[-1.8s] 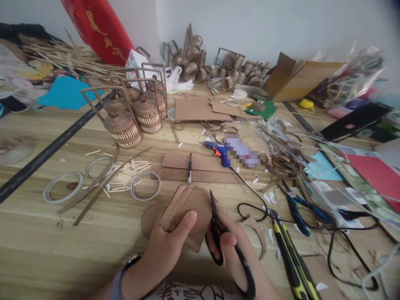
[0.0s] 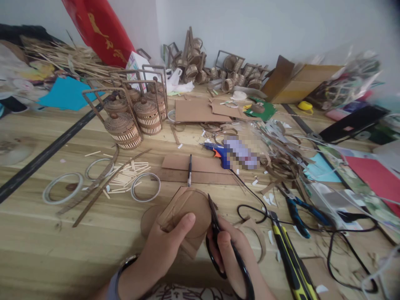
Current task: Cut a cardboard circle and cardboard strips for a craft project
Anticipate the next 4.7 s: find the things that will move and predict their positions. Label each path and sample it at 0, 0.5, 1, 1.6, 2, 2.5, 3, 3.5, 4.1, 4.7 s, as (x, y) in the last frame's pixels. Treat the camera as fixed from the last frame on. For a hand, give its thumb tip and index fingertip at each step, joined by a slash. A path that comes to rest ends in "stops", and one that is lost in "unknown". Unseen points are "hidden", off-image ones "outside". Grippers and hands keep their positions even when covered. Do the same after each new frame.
brown cardboard piece with drawn circle: (187, 217) (187, 218) (187, 218) (188, 217) (191, 217) (191, 221) (190, 223) (188, 224) (187, 223) (189, 229)
black scissors: (222, 242) (222, 243) (223, 245) (222, 237) (226, 238) (227, 244) (228, 249) (228, 251) (226, 253) (230, 253)
left hand: (196, 211)/(196, 209) (197, 210)/(195, 204) (193, 210)/(194, 207) (196, 211)/(199, 205) (198, 212)/(200, 202) (199, 216)/(200, 203) (197, 217)/(200, 208) (195, 217)/(200, 207) (194, 219)/(197, 206) (197, 224)/(201, 208)
right hand: (220, 231)/(210, 246) (219, 233)/(210, 248) (220, 234)/(210, 248) (221, 231)/(207, 236) (229, 235)/(209, 237) (233, 239)/(211, 243) (230, 243)/(216, 252) (227, 242)/(215, 255) (228, 248)/(214, 257) (235, 251)/(214, 254)

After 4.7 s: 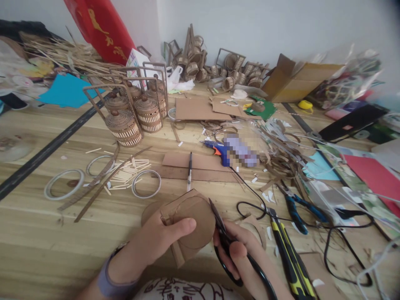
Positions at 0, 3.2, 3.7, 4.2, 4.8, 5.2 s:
brown cardboard piece with drawn circle: (190, 223) (179, 206) (177, 204) (178, 205) (180, 206) (181, 207)
black scissors: (230, 247) (210, 234) stops
left hand: (198, 219)/(202, 203) (184, 203)/(185, 204) (181, 199)/(181, 199) (181, 201)/(178, 201) stops
right hand: (235, 243)/(214, 248) (213, 225)/(207, 256) (211, 226)/(194, 199) (215, 226)/(195, 197) (220, 227)/(192, 203) (223, 233)/(190, 212)

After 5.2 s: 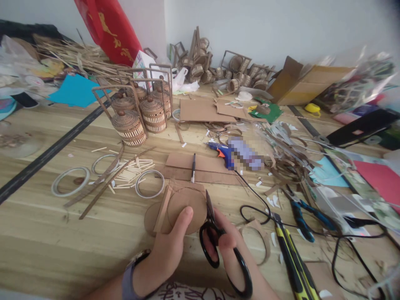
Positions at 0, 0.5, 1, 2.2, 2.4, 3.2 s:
left hand: (186, 205)/(181, 204) (191, 206)/(184, 208) (192, 207)/(188, 208) (196, 205)/(193, 205) (197, 206)/(194, 208) (197, 206)/(193, 203)
right hand: (227, 237)/(193, 214) (227, 237)/(193, 232) (225, 236)/(204, 249) unknown

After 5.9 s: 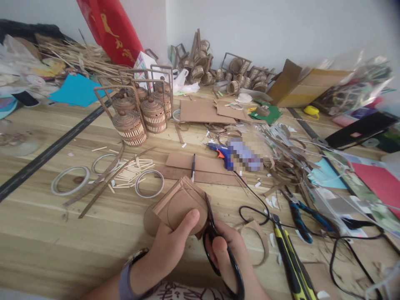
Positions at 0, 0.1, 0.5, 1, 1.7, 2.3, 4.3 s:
right hand: (217, 242)/(203, 247) (219, 244)/(201, 243) (224, 246)/(201, 220) (224, 245)/(200, 227) (222, 242)/(211, 250) (223, 239)/(212, 252) (216, 244)/(198, 244)

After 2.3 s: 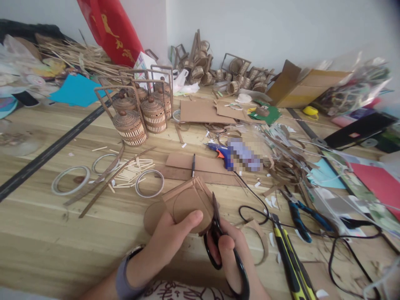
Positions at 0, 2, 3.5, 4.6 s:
black scissors: (221, 239) (217, 244) stops
left hand: (202, 209)/(199, 209) (199, 206)/(189, 201) unknown
right hand: (223, 238)/(212, 251) (216, 243)/(198, 243) (212, 244)/(195, 237) (213, 248)/(192, 240)

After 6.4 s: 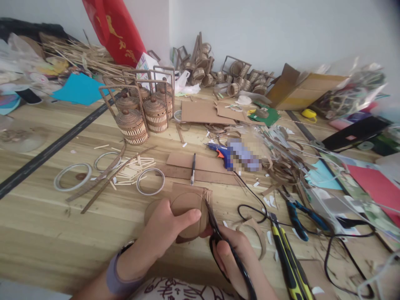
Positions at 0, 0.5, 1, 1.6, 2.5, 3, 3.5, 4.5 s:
brown cardboard piece with drawn circle: hidden (192, 212) (191, 213) (193, 214) (194, 215) (195, 219) (197, 224) (198, 226)
black scissors: (223, 245) (225, 242) (225, 243) (226, 245) (228, 247) (230, 250) stops
right hand: (219, 244)/(198, 244) (218, 241)/(206, 216) (218, 244)/(210, 253) (222, 247)/(211, 256) (223, 251)/(208, 252) (221, 255)/(205, 228) (227, 253)/(202, 234) (229, 264)/(220, 263)

